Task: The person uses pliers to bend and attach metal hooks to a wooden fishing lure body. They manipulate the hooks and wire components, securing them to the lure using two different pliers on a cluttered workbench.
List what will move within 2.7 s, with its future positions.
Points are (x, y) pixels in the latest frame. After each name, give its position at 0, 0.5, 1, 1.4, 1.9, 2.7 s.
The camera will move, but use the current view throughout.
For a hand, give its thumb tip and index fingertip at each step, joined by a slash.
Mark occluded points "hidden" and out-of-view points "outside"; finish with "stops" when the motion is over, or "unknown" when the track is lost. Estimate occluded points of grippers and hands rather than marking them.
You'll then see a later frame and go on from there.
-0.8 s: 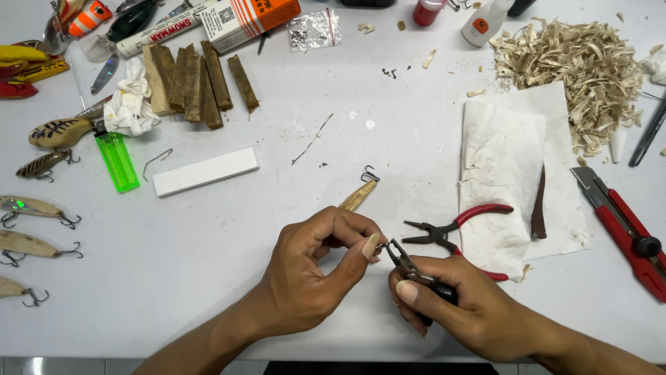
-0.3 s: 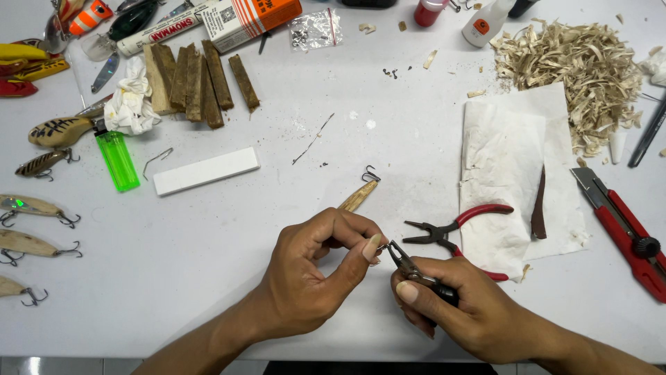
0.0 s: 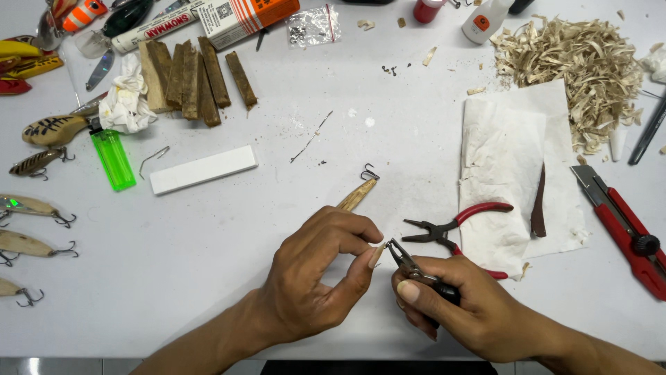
black-handled pliers: (419, 276) (424, 273) (425, 271) (426, 270) (427, 268) (428, 264)
small metal treble hook with ring: (383, 247) (378, 249) (373, 253) (373, 252) (372, 253) (371, 234)
left hand: (374, 252)/(366, 257) (371, 244)/(362, 254) (369, 241)/(364, 257) (370, 241)/(363, 260) (372, 240)/(361, 261) (354, 226)/(358, 238)
right hand: (400, 284)/(421, 317) (405, 282)/(430, 312) (408, 281)/(430, 293) (409, 282)/(420, 286) (411, 279)/(410, 267) (441, 262)/(413, 289)

